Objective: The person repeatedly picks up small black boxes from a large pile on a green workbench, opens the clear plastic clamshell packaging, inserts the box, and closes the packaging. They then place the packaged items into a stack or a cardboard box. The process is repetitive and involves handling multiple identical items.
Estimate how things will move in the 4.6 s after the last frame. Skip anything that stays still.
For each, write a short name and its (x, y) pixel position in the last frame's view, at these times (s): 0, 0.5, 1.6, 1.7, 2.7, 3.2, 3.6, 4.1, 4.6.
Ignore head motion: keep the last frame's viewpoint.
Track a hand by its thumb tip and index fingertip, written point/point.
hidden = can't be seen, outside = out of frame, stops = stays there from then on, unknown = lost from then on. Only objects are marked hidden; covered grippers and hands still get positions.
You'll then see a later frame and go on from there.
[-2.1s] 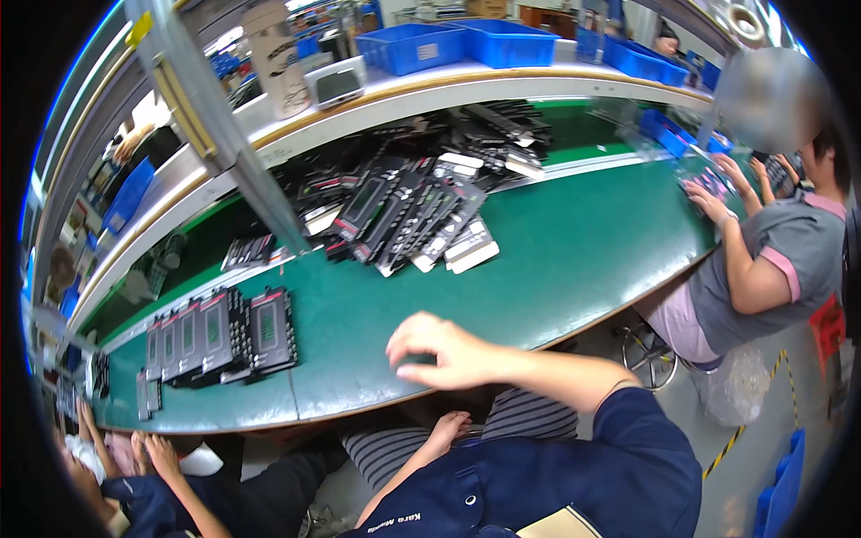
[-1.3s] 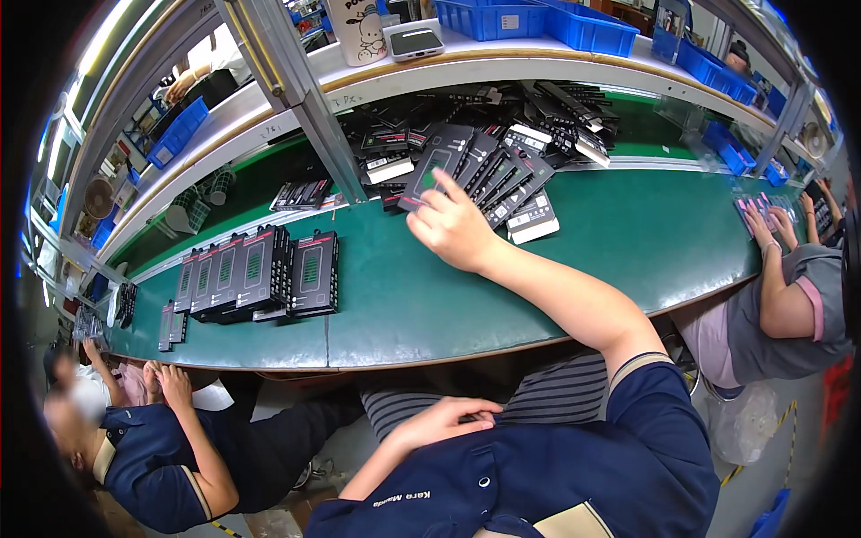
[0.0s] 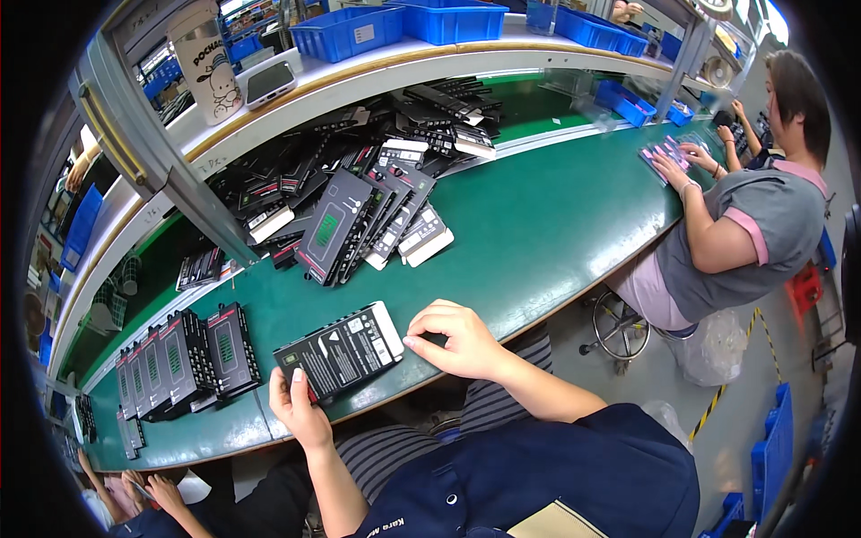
black retail box: (339, 352) (360, 348) (373, 347) (375, 348) (390, 354) (350, 347) (346, 357) (261, 346) (215, 358)
black retail box: (334, 222) (334, 222) (334, 222) (334, 222) (334, 222) (334, 222) (334, 222) (334, 222) (335, 318)
battery in clear blister tray: hidden hidden (533, 197) (533, 197) (450, 332) hidden hidden hidden hidden
left hand: (289, 369)/(294, 363) (334, 364)/(326, 348) (389, 375)/(350, 339) (390, 376)/(351, 340) (416, 375)/(386, 318) (358, 320)/(325, 308) (342, 325)/(324, 330) (264, 340)/(224, 307) (326, 344)/(298, 306)
right hand: (410, 342)/(414, 339) (408, 346)/(415, 341) (509, 249)/(513, 232) (512, 247)/(517, 228) (469, 349)/(452, 337) (386, 311)/(368, 300) (384, 319)/(389, 306) (335, 326)/(349, 302) (405, 263)/(401, 248)

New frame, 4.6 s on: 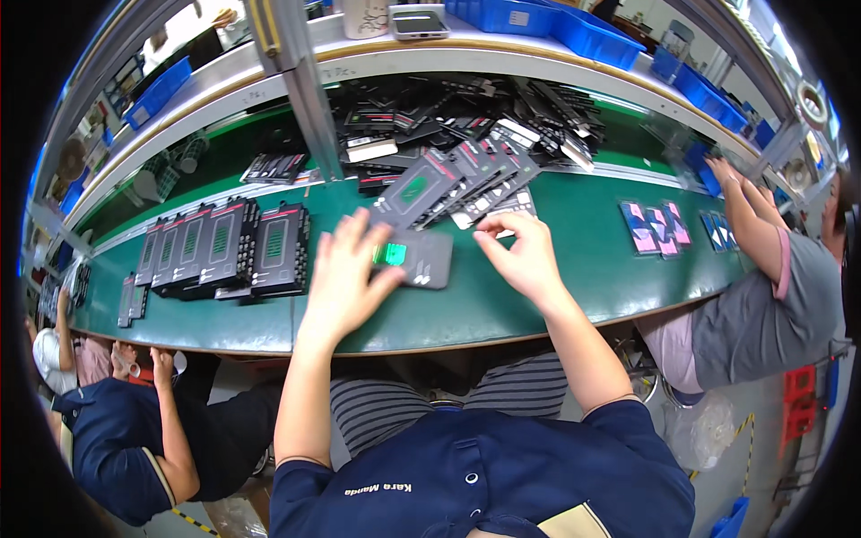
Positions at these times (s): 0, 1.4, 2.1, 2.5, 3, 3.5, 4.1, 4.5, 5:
black retail box: (401, 257) (455, 276) (444, 277) (273, 247) stops
black retail box: (416, 190) (416, 190) (416, 190) (416, 190) (379, 217) (419, 262) (451, 312) (454, 272) (444, 281)
battery in clear blister tray: (662, 231) (662, 231) (662, 231) (662, 231) (656, 224) (539, 271) (482, 300) hidden hidden
left hand: (379, 279)/(366, 233) (474, 284)/(429, 258) (397, 259)/(382, 234) (270, 241)/(255, 218) (386, 245)/(352, 198) (428, 309)/(412, 269) (454, 343)/(455, 280) (494, 304)/(442, 255) (430, 272)/(416, 261)
right hand: (486, 230)/(486, 216) (476, 265)/(458, 246) (442, 295)/(473, 289) (507, 274)/(515, 260) (638, 235)/(659, 227) (537, 297)/(558, 283) (512, 329)/(490, 288) (508, 286)/(488, 251) (473, 269)/(480, 258)

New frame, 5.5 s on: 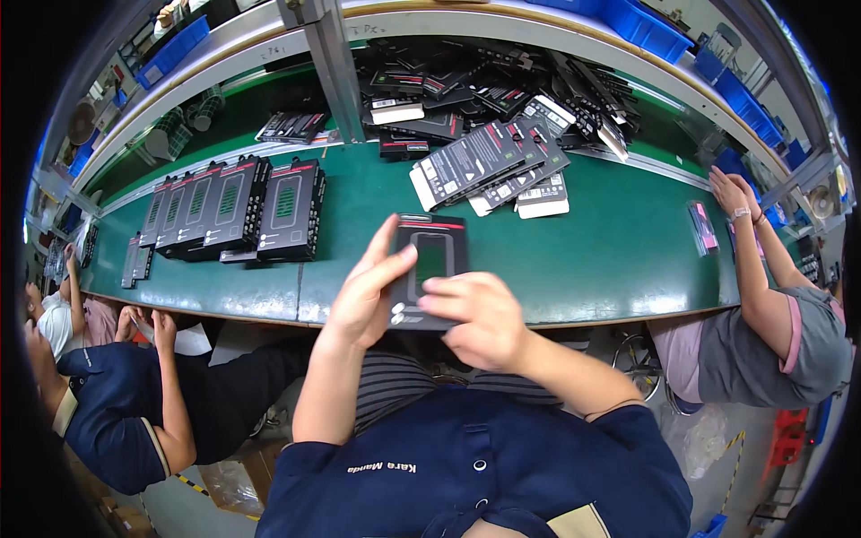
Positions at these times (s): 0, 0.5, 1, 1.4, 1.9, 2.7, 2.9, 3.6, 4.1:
black retail box: (429, 269) (284, 202) (281, 205) (281, 205) (281, 205) (281, 205) (281, 205) hidden hidden
black retail box: (467, 164) (466, 163) (468, 279) (472, 277) (459, 291) (459, 270) (459, 265) (327, 204) (271, 201)
black retail box: hidden hidden (482, 159) (482, 159) (482, 159) (482, 159) (482, 159) (482, 159) (447, 223)
battery in clear blister tray: (702, 227) (702, 227) (702, 227) (633, 242) (523, 292) hidden hidden hidden hidden
left hand: (402, 247)/(384, 207) (322, 231)/(318, 192) (456, 335)/(473, 275) (471, 314)/(472, 248) (466, 320)/(472, 255) (455, 249)/(414, 233) (441, 239)/(423, 235) (307, 210)/(285, 173) (350, 255)/(354, 207)
right hand: (440, 325)/(458, 328) (440, 203)/(426, 180) (664, 225)/(675, 209) (627, 262)/(643, 257) (536, 319)/(514, 284) (483, 255)/(469, 241) (488, 254)/(496, 236) (432, 275)/(451, 259) (474, 265)/(463, 245)

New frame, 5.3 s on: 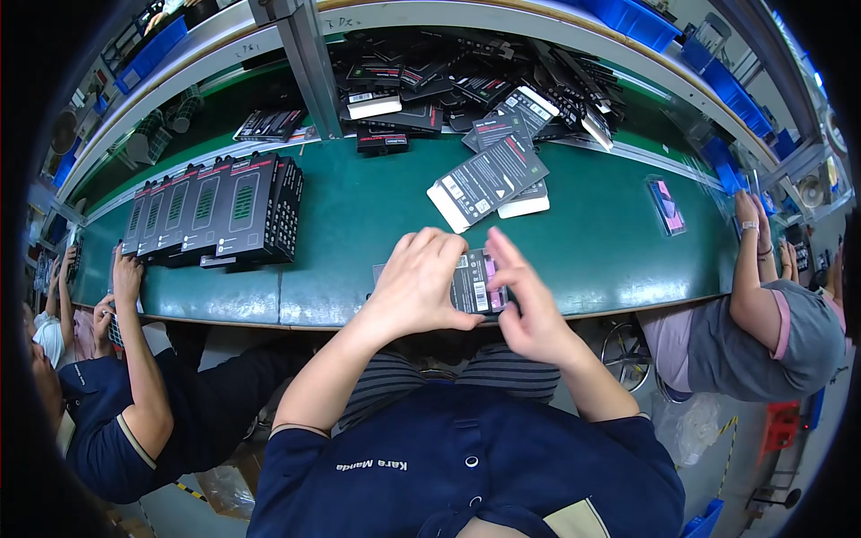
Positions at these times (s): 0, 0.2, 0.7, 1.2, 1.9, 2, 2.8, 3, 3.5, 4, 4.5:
black retail box: (447, 285) (469, 239) (467, 262) (446, 270) (414, 271) (380, 257) (356, 246) stops
black retail box: (488, 182) (488, 182) (488, 182) (488, 182) (488, 182) (488, 182) (526, 281) (520, 279) (484, 275) (504, 244) (494, 271)
battery in clear blister tray: (495, 282) (480, 230) hidden hidden hidden hidden hidden hidden hidden hidden hidden
battery in clear blister tray: (666, 206) (666, 206) (666, 206) (666, 206) (666, 206) (666, 206) (662, 198) (629, 216) (550, 280) hidden hidden
left hand: (474, 312)/(466, 240) (499, 281)/(444, 191) (503, 296)/(437, 237) (449, 261)/(418, 244) (400, 259)/(371, 212) (378, 254)/(351, 204) (502, 347)/(529, 306) (516, 325)/(526, 282) (494, 312)/(487, 246) (512, 284)/(485, 209) (478, 253)/(453, 230)
right hand: (509, 302)/(498, 274) (523, 257)/(518, 217) (503, 262)/(462, 241) (473, 273)/(473, 261) (437, 331)/(442, 324) (451, 298)/(444, 284) (651, 209)/(668, 198) (611, 239)/(627, 227) (553, 307)/(560, 269) (538, 279)/(535, 220) (518, 259)/(529, 244)

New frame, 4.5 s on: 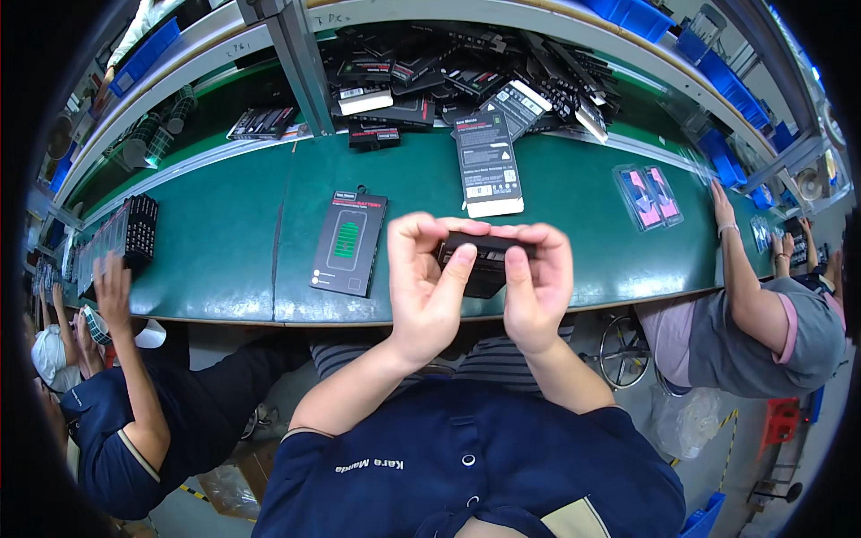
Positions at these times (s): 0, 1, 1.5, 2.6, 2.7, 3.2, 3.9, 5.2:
black retail box: (482, 264) (378, 232) (293, 221) (290, 236) (290, 236) (290, 236) (290, 236) hidden
black retail box: (487, 163) (487, 163) (447, 227) (440, 278) (465, 252) (445, 247) (376, 228) (281, 228)
black retail box: (511, 109) (511, 109) (511, 109) (511, 109) (511, 109) (511, 109) (511, 109) (432, 266)
battery in clear blister tray: (638, 196) (638, 196) (638, 196) (495, 284) hidden hidden hidden hidden
battery in clear blister tray: (663, 195) (663, 195) (663, 195) (663, 195) (663, 195) (663, 195) (663, 195) (531, 240)
left hand: (470, 247)/(443, 224) (370, 239)/(348, 191) (329, 238)/(297, 202) (478, 299)/(466, 233) (488, 286)/(457, 215) (431, 227)/(417, 221) (360, 233)/(336, 188) (452, 297)/(445, 229)
right hand: (511, 252)/(522, 237) (437, 285)/(457, 264) (483, 312)/(486, 281) (511, 290)/(488, 261) (500, 286)/(477, 245) (478, 235)/(478, 221) (427, 285)/(444, 272) (535, 271)/(550, 257)

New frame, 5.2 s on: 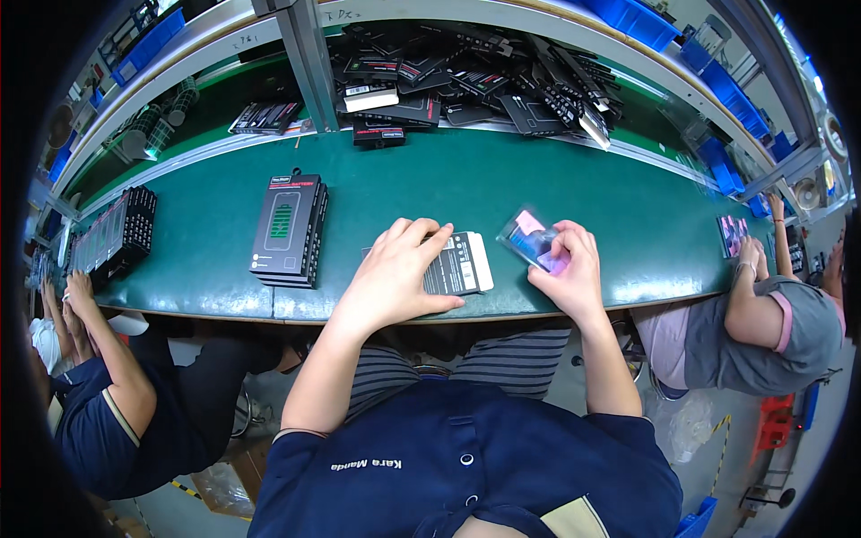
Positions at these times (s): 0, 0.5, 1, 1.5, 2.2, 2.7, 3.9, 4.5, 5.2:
black retail box: (437, 265) (456, 266) (456, 257) (453, 264) (355, 239) (285, 218) (212, 203) stops
black retail box: (404, 110) (404, 110) (404, 110) (404, 110) (404, 110) (404, 110) (396, 116) (379, 209) (403, 241)
battery in clear blister tray: (534, 242) (494, 259) hidden hidden hidden hidden hidden hidden hidden
left hand: (452, 297)/(447, 229) (468, 300)/(457, 221) (483, 287)/(430, 233) (436, 249)/(418, 234) (352, 258)/(315, 200) (312, 260)/(271, 223) (264, 231)/(214, 204) (393, 283)/(377, 241) (387, 257)/(374, 228)
right hand: (534, 273)/(550, 259) (502, 295)/(498, 258) (485, 256)/(453, 230) (488, 248)/(493, 237) (417, 328)/(426, 322) (437, 300)/(472, 314) (408, 194)/(412, 163) (437, 198)/(451, 199) (538, 228)/(545, 226)

